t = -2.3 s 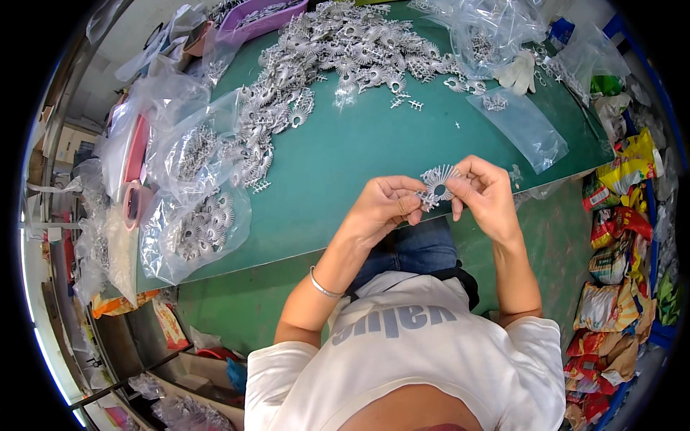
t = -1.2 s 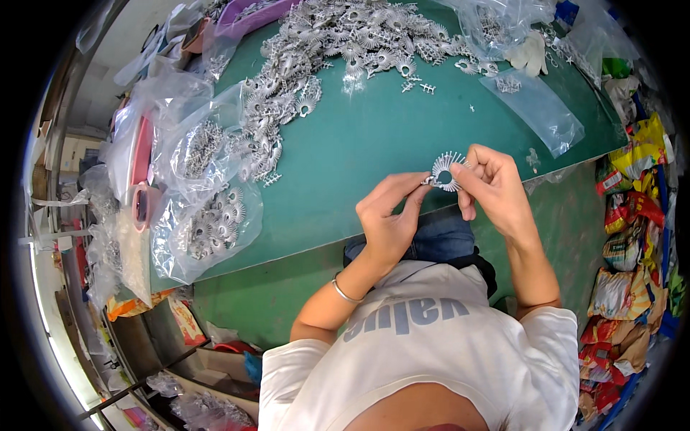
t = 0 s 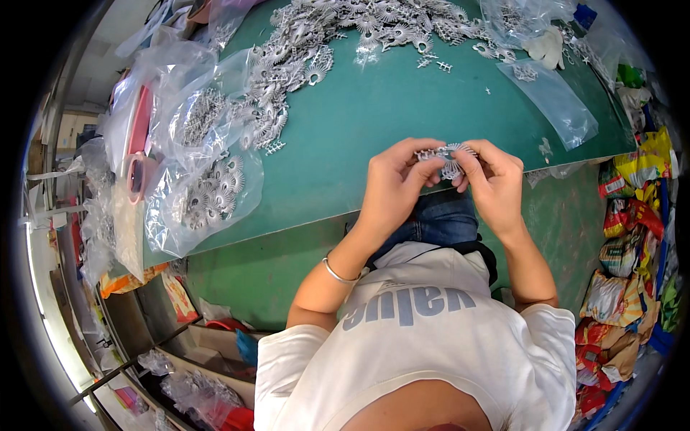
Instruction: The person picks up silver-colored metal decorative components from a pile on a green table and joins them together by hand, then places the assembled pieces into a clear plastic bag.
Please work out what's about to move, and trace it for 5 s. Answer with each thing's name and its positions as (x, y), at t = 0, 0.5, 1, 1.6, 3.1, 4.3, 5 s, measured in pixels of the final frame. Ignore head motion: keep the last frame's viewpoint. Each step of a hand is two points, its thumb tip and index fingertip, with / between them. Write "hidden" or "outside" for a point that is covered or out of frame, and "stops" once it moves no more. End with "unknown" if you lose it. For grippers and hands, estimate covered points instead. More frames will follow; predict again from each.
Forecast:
silver fan-shaped metal ornament: (453, 153) (455, 167) (456, 135) (458, 140) (457, 145) (450, 123) (458, 139)
left hand: (438, 161)/(441, 147) (434, 163)/(437, 158) (431, 142)/(448, 153) (449, 161)/(460, 171) (440, 147)/(440, 148) (431, 116)/(435, 127) (441, 139)/(441, 125)
right hand: (458, 152)/(453, 154) (459, 154)/(452, 162) (470, 138)/(467, 135) (470, 143)/(473, 137) (472, 161)/(471, 145) (466, 130)/(467, 124) (470, 123)/(461, 137)

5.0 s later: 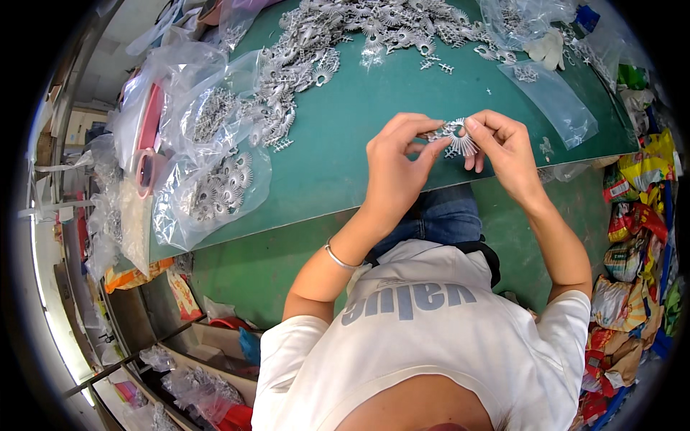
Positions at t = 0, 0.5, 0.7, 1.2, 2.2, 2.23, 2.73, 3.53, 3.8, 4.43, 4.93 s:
silver fan-shaped metal ornament: (457, 136) (454, 132) (460, 136) (451, 134) (449, 147) (448, 147) (444, 141) (448, 149) (444, 146) (450, 153) (441, 150)
left hand: (441, 135)/(441, 122) (439, 140)/(441, 126) (445, 142)/(442, 118) (428, 131)/(445, 142) (429, 139)/(436, 147) (428, 141)/(436, 147) (425, 136)/(432, 138) (428, 138)/(436, 148) (429, 141)/(433, 143) (428, 159)/(429, 148) (416, 159)/(417, 157)
right hand: (469, 120)/(461, 134) (462, 143)/(471, 136) (467, 134)/(469, 130) (464, 136)/(470, 130) (462, 154)/(466, 148) (462, 154)/(465, 149) (462, 151)/(462, 141) (461, 154)/(465, 145) (457, 153)/(462, 152) (461, 133)/(457, 144) (446, 147)/(435, 139)

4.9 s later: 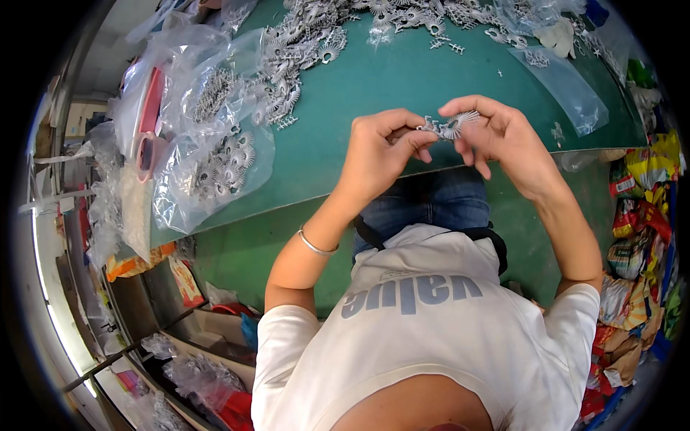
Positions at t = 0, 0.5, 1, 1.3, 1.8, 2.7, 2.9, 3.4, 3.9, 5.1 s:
silver fan-shaped metal ornament: (454, 126) (452, 137) (453, 137) (456, 145) (487, 83) (499, 61) (509, 54) (492, 72) (460, 107) (454, 142)
left hand: (428, 136)/(428, 133) (428, 139)/(433, 145) (427, 135)/(431, 148) (428, 141)/(432, 157) (411, 115)/(424, 124) (418, 135)/(424, 136) (419, 138)/(425, 139) (424, 141)/(429, 136) (438, 116)/(430, 92) (431, 144)/(431, 125)
right hand: (460, 122)/(448, 115) (452, 129)/(470, 144) (452, 118)/(472, 141) (450, 120)/(477, 144) (489, 76)/(493, 90) (494, 67)/(511, 86) (500, 65)/(515, 82) (496, 71)/(512, 89) (476, 107)/(480, 109) (470, 142)/(473, 145)

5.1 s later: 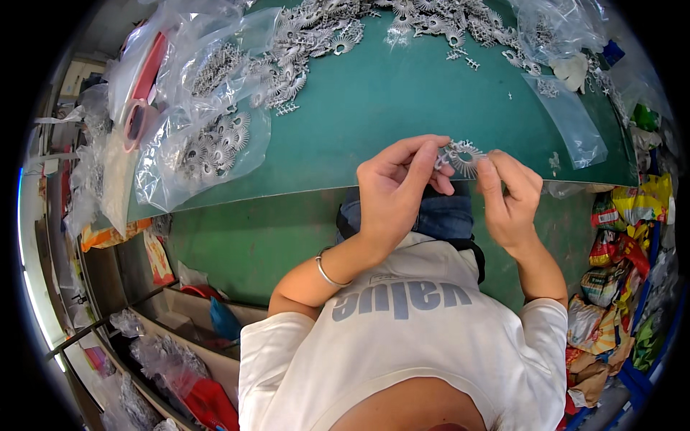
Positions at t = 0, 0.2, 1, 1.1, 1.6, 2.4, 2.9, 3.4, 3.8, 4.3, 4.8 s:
silver fan-shaped metal ornament: (461, 157) (462, 159) (462, 170) (461, 171) (460, 171) (455, 171) (447, 152) (445, 160) (444, 161) (426, 148) (429, 137)
left hand: (439, 156)/(441, 136) (450, 172)/(448, 144) (432, 173)/(439, 160) (435, 176)/(439, 161) (435, 166)/(433, 152) (421, 164)/(427, 151) (430, 158)/(440, 173) (428, 156)/(421, 188) (431, 165)/(425, 185) (417, 147)/(425, 174) (417, 139)/(427, 160)
right hand: (477, 160)/(479, 163) (479, 161)/(479, 164) (474, 173)/(474, 179) (470, 179)/(474, 178) (466, 175)/(460, 173) (465, 169)/(468, 170) (466, 160)/(474, 152) (457, 170)/(464, 164) (452, 171)/(454, 161) (432, 166)/(434, 155) (435, 160)/(440, 142)

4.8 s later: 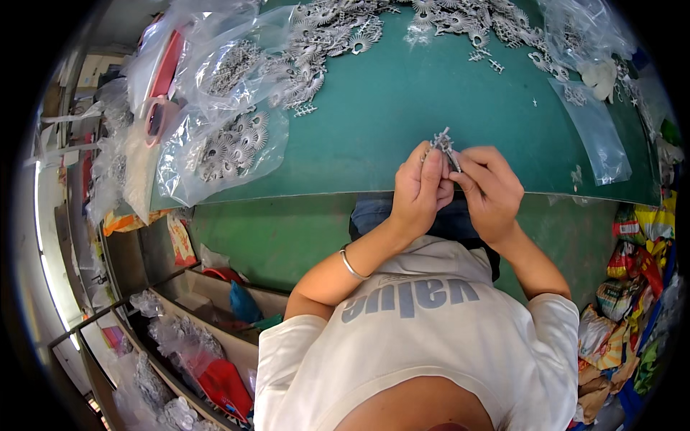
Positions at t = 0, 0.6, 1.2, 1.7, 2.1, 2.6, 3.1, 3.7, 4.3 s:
silver fan-shaped metal ornament: (446, 149) (439, 149) (399, 144) (389, 91) (397, 106) (448, 117) (443, 119) (466, 129) (509, 145)
small silver fishbone-shaped piece: (485, 155) (485, 155) (485, 155) (485, 155) (485, 155) (487, 156) (533, 149) (571, 75) hidden
left hand: (433, 151)/(443, 172) (433, 156)/(443, 174) (396, 151)/(396, 166) (358, 94)/(362, 127) (385, 113)/(383, 136) (432, 122)/(445, 140) (431, 127)/(442, 133) (456, 136)/(467, 144) (492, 143)/(489, 155)
right hand: (451, 172)/(456, 155) (451, 167)/(459, 160) (416, 163)/(416, 150) (405, 84)/(403, 82) (406, 113)/(411, 107) (487, 163)/(503, 146) (525, 154)/(533, 146) (566, 84)/(567, 78) (530, 151)/(529, 149)

